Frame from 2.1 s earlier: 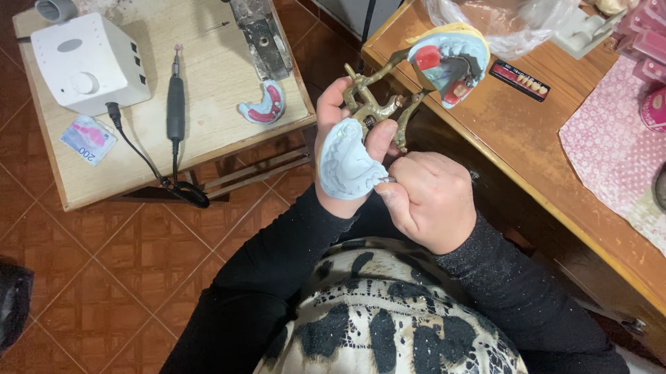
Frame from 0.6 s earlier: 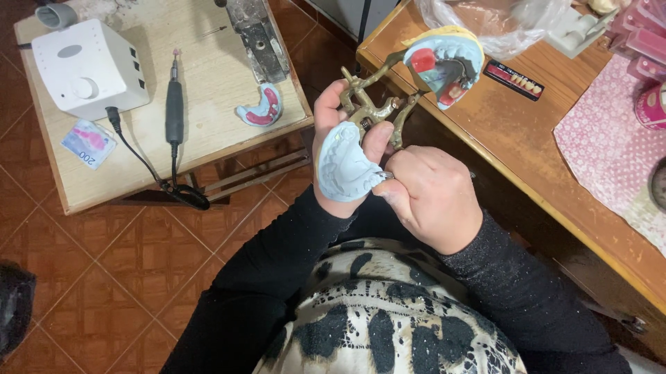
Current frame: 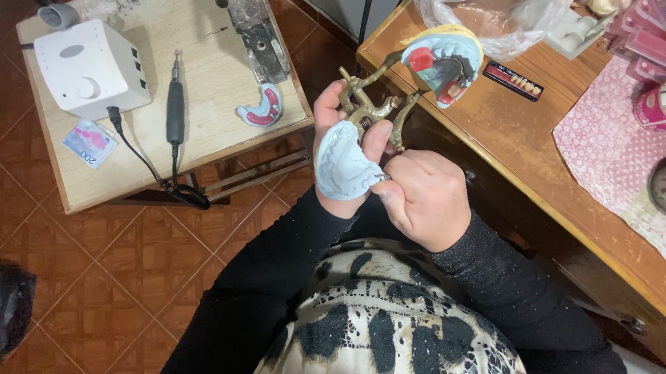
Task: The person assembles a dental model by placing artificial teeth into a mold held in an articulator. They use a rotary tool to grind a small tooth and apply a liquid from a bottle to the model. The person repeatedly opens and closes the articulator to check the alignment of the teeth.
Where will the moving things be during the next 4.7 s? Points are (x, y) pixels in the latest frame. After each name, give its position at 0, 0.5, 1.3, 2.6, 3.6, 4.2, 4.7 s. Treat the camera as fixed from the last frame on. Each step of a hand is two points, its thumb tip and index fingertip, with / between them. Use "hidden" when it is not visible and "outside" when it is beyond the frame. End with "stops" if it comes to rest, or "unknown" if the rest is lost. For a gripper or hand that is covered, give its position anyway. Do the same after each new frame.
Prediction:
brass articulator with blue dental casts: (387, 108) (371, 107) (458, 91) (532, 133) (559, 128) stops
slim metal wax carving tool: (386, 177) (399, 181) hidden outside stops
left hand: (387, 126)/(348, 80) (366, 125)/(328, 86) (453, 81)/(458, 37) (537, 140)/(536, 65) (186, 133)/(181, 140) (186, 144)/(188, 141) (400, 171)/(399, 168)
right hand: (370, 183)/(391, 182) (384, 183)/(405, 182) outside (563, 208)/(642, 181) (519, 200)/(627, 154) (541, 204)/(647, 153) (575, 210)/(643, 190)

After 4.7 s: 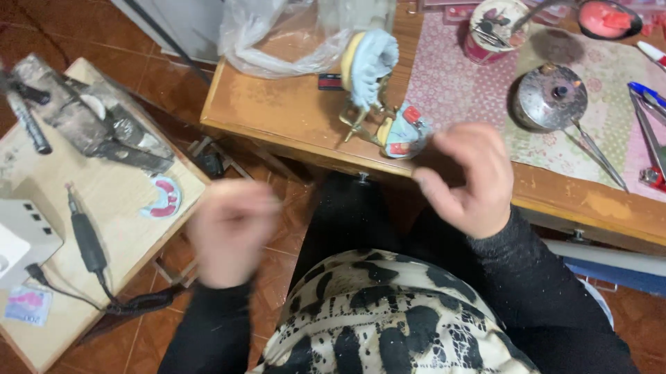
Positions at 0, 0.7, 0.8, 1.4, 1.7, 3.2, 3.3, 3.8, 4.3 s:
brass articulator with blue dental casts: (378, 102) (378, 102) (378, 102) (378, 102) (375, 101) (367, 100) (368, 100) (376, 102) (402, 113)
small artificial tooth: hidden (394, 173) (394, 169) (382, 148) (383, 150) (382, 149) (381, 150) hidden hidden
left hand: (268, 203)/(256, 206) (392, 185)/(369, 169) (391, 183)/(366, 170) (355, 126)/(318, 58) (372, 124)/(339, 52) (364, 117)/(335, 56) (364, 118)/(336, 55) (392, 95)/(368, 40) (418, 92)/(394, 34)
right hand: (419, 165)/(446, 129) (397, 187)/(401, 169) (398, 184)/(401, 168) (390, 154)/(392, 143) (389, 157)/(393, 143) (383, 157)/(393, 148) (385, 158)/(395, 147) (389, 155)/(396, 135) (395, 187)/(456, 87)

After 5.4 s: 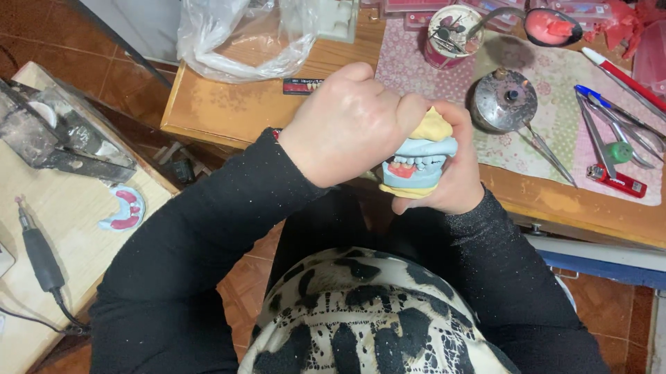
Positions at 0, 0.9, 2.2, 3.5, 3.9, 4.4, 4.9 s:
brass articulator with blue dental casts: (414, 154) (412, 156) (415, 154) (438, 151) (436, 149) (411, 134) (405, 132)
left hand: (402, 120)/(401, 112) (411, 185)/(422, 107) (408, 180)/(432, 101) (411, 170)/(431, 125) (417, 165)/(422, 111) (386, 179)/(412, 101) (380, 106)/(397, 90)
right hand: (402, 213)/(431, 107) (393, 221)/(434, 107) (398, 209)/(438, 110) (431, 162)/(456, 104) (411, 193)/(460, 113) (407, 182)/(442, 97) (382, 181)/(445, 81)

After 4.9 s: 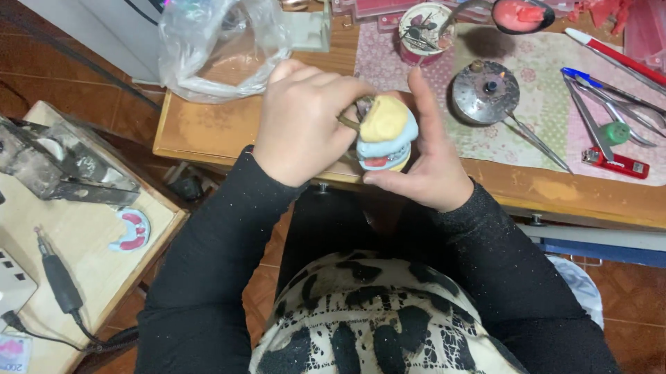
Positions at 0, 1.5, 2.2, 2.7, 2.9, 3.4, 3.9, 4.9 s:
brass articulator with blue dental casts: (381, 133) (337, 112) (334, 106) (335, 108) (340, 110) (344, 105) (348, 107) (351, 111)
left hand: (353, 110)/(368, 93) (339, 94)/(328, 65) (336, 86)/(327, 52) (331, 104)/(311, 60) (315, 172)/(301, 159) (335, 153)/(319, 105) (348, 180)/(352, 169) (357, 177)/(365, 158)
right hand: (368, 183)/(417, 79) (358, 156)/(363, 147) (357, 155)/(362, 143) (364, 161)/(369, 143) (366, 160)/(372, 144) stops

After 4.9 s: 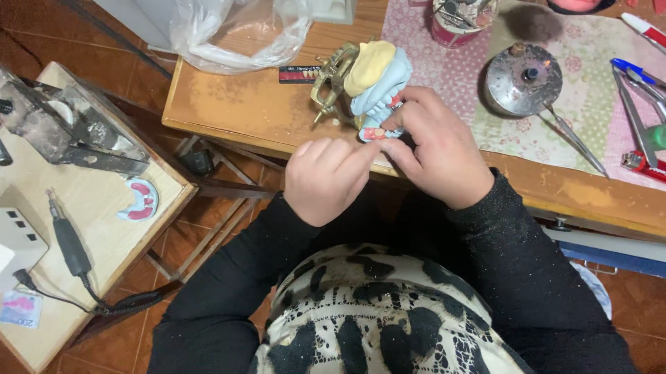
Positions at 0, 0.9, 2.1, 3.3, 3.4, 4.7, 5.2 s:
small artificial tooth: hidden hidden hidden (386, 148) (392, 147) (370, 134) (369, 136)
left hand: (367, 163)/(378, 144) (338, 126)/(332, 126) (321, 128)/(307, 123) (384, 161)/(384, 160) (387, 153)/(389, 151) (364, 133)/(336, 43) (360, 128)/(340, 48)
right hand: (381, 142)/(391, 125) (380, 145)/(389, 126) (380, 146)/(390, 125) (381, 171)/(390, 147) (377, 171)/(395, 151) (377, 139)/(385, 127) (374, 143)/(384, 123)

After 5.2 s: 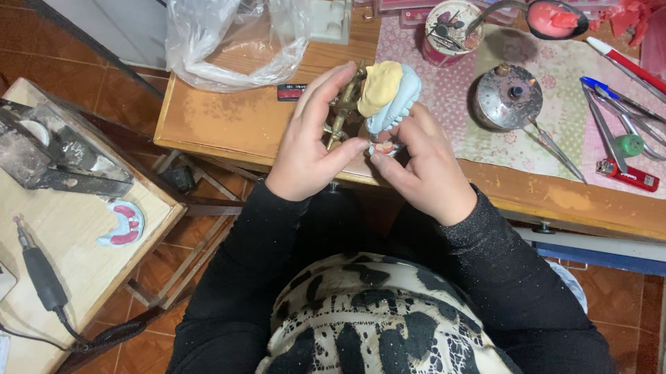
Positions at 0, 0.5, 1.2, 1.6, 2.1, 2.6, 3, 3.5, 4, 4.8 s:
brass articulator with blue dental casts: (377, 107) (376, 107) (379, 107) (379, 109) (380, 111) (374, 109) (370, 111) (396, 120) (417, 154) (422, 159)
left hand: (363, 143)/(346, 68) (357, 139)/(350, 70) (355, 136)/(353, 72) (356, 137)/(355, 74) (357, 136)/(356, 74) (360, 129)/(359, 68) (365, 92)/(359, 61) (390, 78)/(388, 62) (402, 128)/(399, 119) (405, 131)/(406, 123)
right hand: (376, 157)/(385, 138) (375, 152)/(383, 145) (377, 154)/(379, 125) (376, 156)/(376, 130) (377, 157)/(381, 144) (376, 160)/(386, 112) (383, 180)/(418, 83) (377, 188)/(457, 92) (398, 213)/(467, 75) (399, 215)/(434, 102)

